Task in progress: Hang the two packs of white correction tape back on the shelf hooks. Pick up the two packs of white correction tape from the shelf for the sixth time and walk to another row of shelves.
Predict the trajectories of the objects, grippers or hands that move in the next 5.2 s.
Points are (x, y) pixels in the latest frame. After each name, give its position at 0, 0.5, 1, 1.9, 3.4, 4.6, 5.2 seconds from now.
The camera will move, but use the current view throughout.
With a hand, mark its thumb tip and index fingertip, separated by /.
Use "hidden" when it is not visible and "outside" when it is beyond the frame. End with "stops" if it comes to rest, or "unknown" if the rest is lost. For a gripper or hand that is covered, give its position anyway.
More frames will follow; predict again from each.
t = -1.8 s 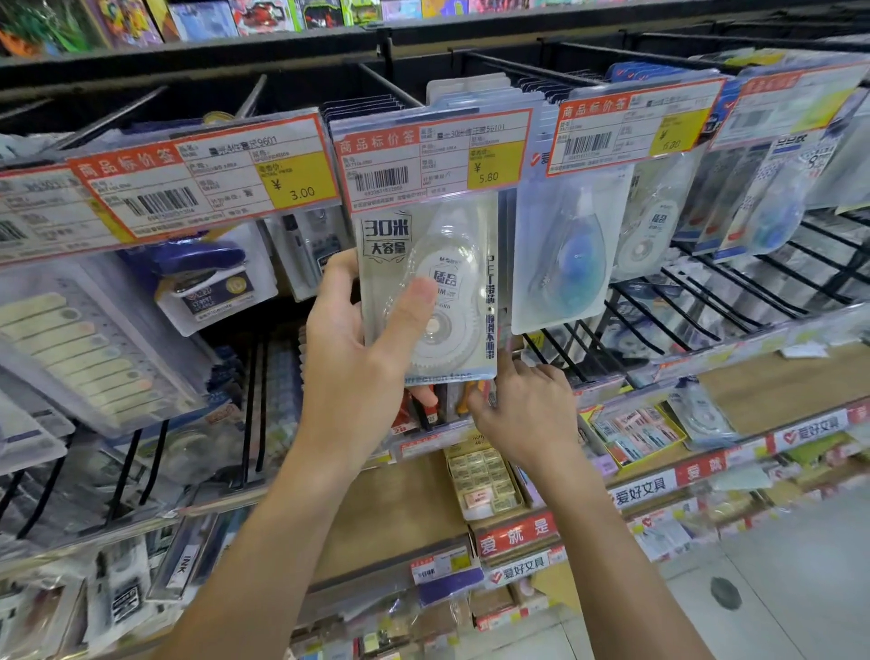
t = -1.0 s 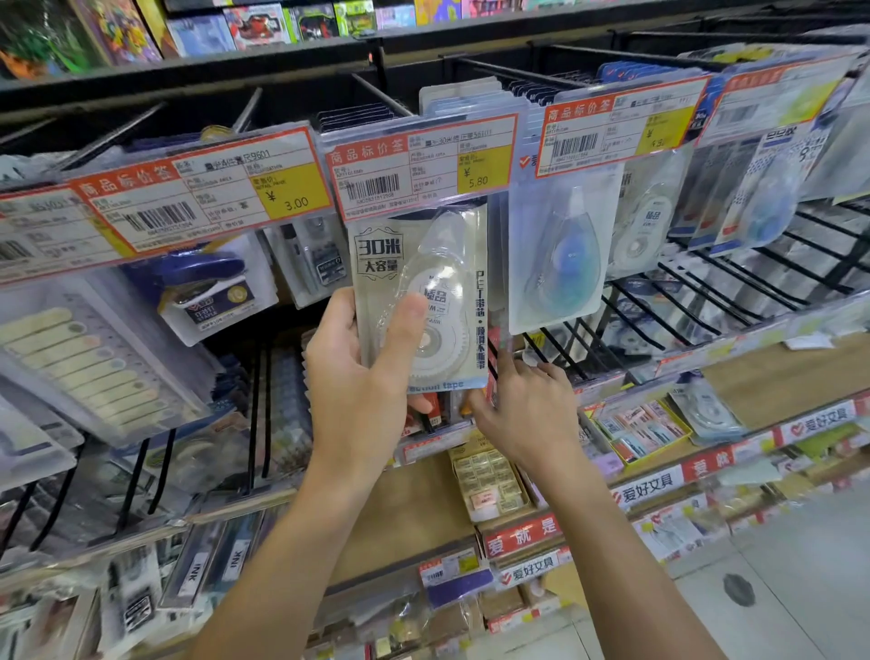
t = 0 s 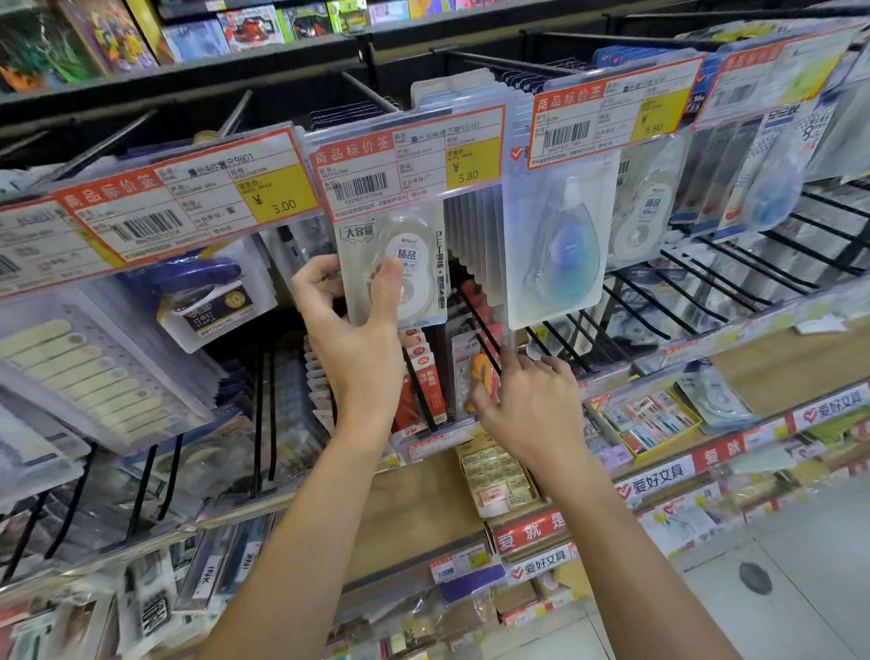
white correction tape pack: (394, 252) (399, 252) (397, 259) (401, 286) hidden hidden hidden
white correction tape pack: (714, 396) (714, 396) (714, 396) (714, 396) (714, 396) (711, 391) (803, 362)
left hand: (394, 251)/(346, 253) (383, 267)/(349, 259) (385, 272)/(343, 253) outside/(442, 609) outside (749, 432)/(709, 418) (777, 412)/(746, 408)
right hand: (481, 378)/(507, 375) (484, 378)/(511, 371) (481, 378)/(509, 365) (563, 584)/(582, 516) outside (715, 391)/(733, 379) (818, 365)/(812, 370)

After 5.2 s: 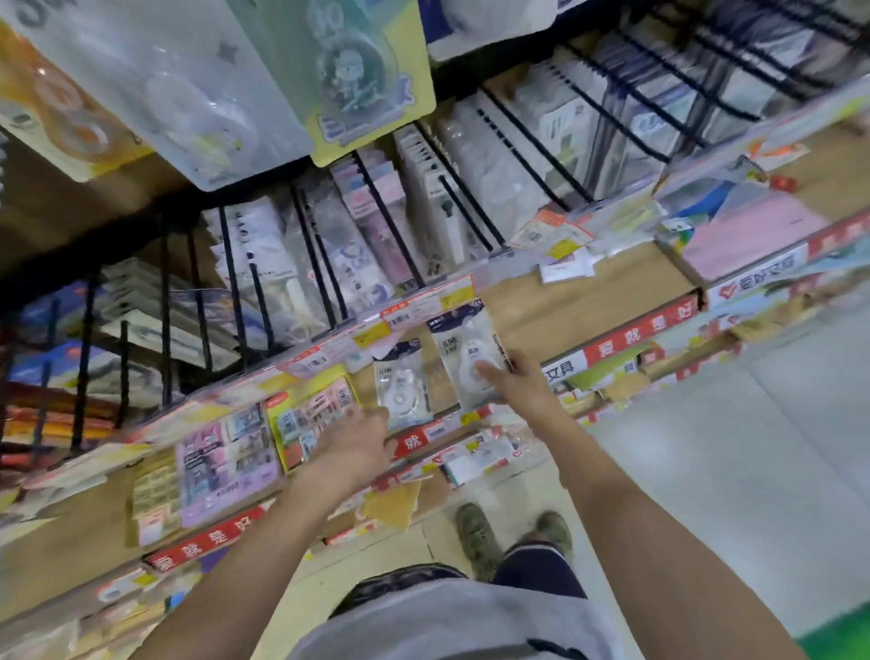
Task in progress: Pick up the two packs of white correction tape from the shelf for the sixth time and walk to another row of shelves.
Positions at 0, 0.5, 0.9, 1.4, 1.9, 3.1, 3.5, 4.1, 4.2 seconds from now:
white correction tape pack: (470, 354) (610, 342) (648, 344) (647, 330) (654, 332) (457, 433) (247, 621) outside outside
white correction tape pack: (402, 386) (402, 386) (402, 376) (431, 376) (444, 376) (339, 479) outside outside outside
left hand: (397, 434)/(383, 422) (424, 394)/(397, 411) (420, 396)/(383, 411) (448, 379)/(424, 407) (453, 388)/(437, 376) (359, 495)/(337, 481) outside outside outside
right hand: (477, 360)/(482, 361) (621, 360)/(623, 360) (665, 365)/(658, 356) (666, 351)/(664, 348) (673, 353)/(669, 348) (471, 453)/(467, 437) (251, 650)/(263, 617) outside outside

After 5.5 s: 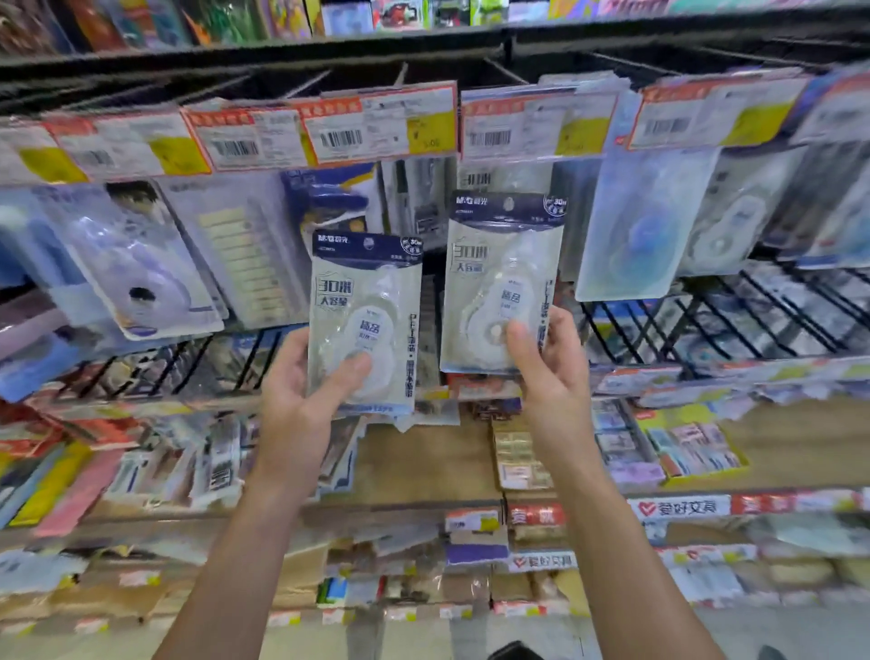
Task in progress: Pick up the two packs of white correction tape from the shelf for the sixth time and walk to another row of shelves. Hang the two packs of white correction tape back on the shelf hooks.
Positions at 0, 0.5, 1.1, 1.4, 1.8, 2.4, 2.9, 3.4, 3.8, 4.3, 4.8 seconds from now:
white correction tape pack: (500, 283) (498, 231) (509, 220) (506, 224) (493, 216) (507, 203) (513, 219) (504, 216) (506, 217) (505, 222) (495, 223)
white correction tape pack: (364, 324) (379, 302) (378, 285) (369, 293) (368, 307) (357, 292) (370, 307) (360, 301) (353, 303) (344, 309) (345, 308)
left hand: (363, 357)/(351, 325) (377, 334)/(366, 302) (379, 316)/(368, 288) (368, 324)/(357, 295) (366, 338)/(352, 306) (355, 329)/(343, 297) (371, 342)/(357, 307) (355, 339)/(344, 302) (350, 339)/(341, 305) (340, 346)/(330, 310) (340, 346)/(330, 311)
right hand: (512, 325)/(510, 315) (511, 278)/(513, 264) (513, 265)/(515, 252) (508, 267)/(510, 257) (502, 261)/(500, 252) (517, 243)/(512, 233) (515, 264)/(509, 256) (506, 259)/(508, 248) (515, 262)/(515, 249) (525, 266)/(518, 255) (513, 267)/(512, 259)

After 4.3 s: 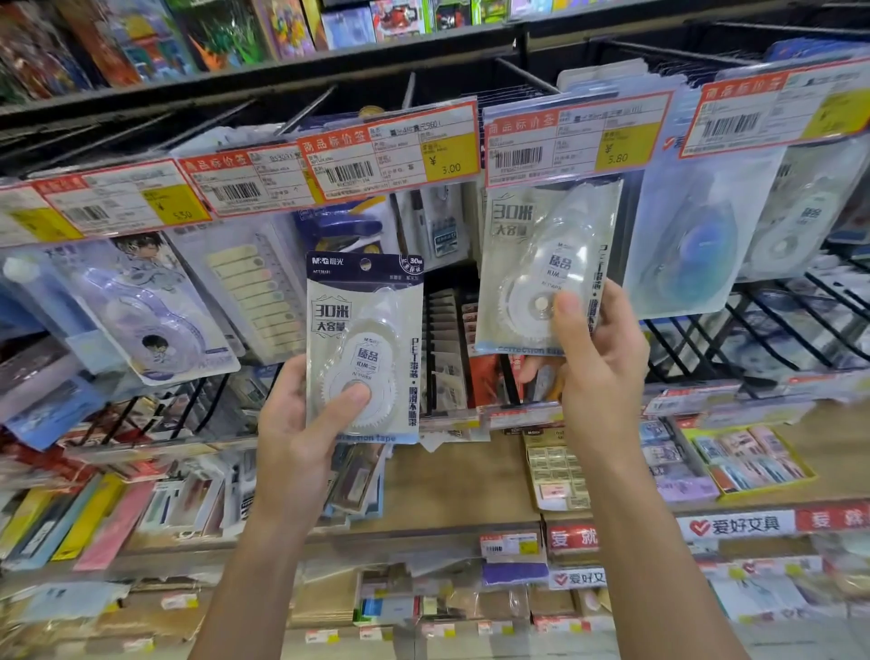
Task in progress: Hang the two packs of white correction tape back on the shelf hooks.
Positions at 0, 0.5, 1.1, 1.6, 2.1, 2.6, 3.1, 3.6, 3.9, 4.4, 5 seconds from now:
white correction tape pack: (546, 259) (535, 260) (537, 259) (535, 243) (533, 233) (542, 236) (545, 224) (545, 224) hidden hidden hidden
white correction tape pack: (364, 348) (366, 348) (362, 358) (378, 366) (381, 356) (420, 352) (498, 352) (532, 310) (539, 277) (536, 232) (545, 252)
left hand: (362, 390)/(349, 350) (362, 390)/(350, 351) (358, 404)/(345, 361) (374, 414)/(362, 373) (372, 405)/(369, 362) (412, 402)/(407, 357) (493, 402)/(473, 357) (529, 362)/(499, 314) (533, 319)/(513, 273) (535, 250)/(507, 218) (543, 280)/(526, 254)
right hand: (563, 292)/(554, 279) (549, 294)/(546, 283) (545, 281)/(534, 290) (533, 277)/(543, 287) (530, 267)/(533, 288) (536, 291)/(531, 312) (574, 352)/(608, 347) (579, 351)/(617, 385) (580, 353)/(614, 383) (581, 351)/(615, 382) (586, 350)/(619, 389)

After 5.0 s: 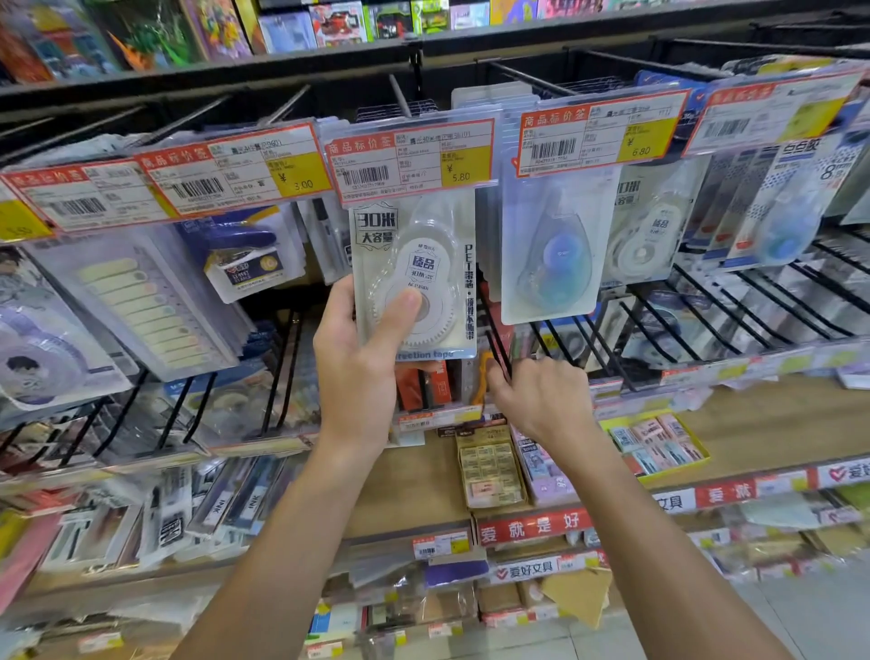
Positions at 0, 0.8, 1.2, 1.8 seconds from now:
left hand: (412, 290)/(400, 265) (416, 275)/(404, 258) (421, 297)/(409, 280) (420, 285)/(404, 293)

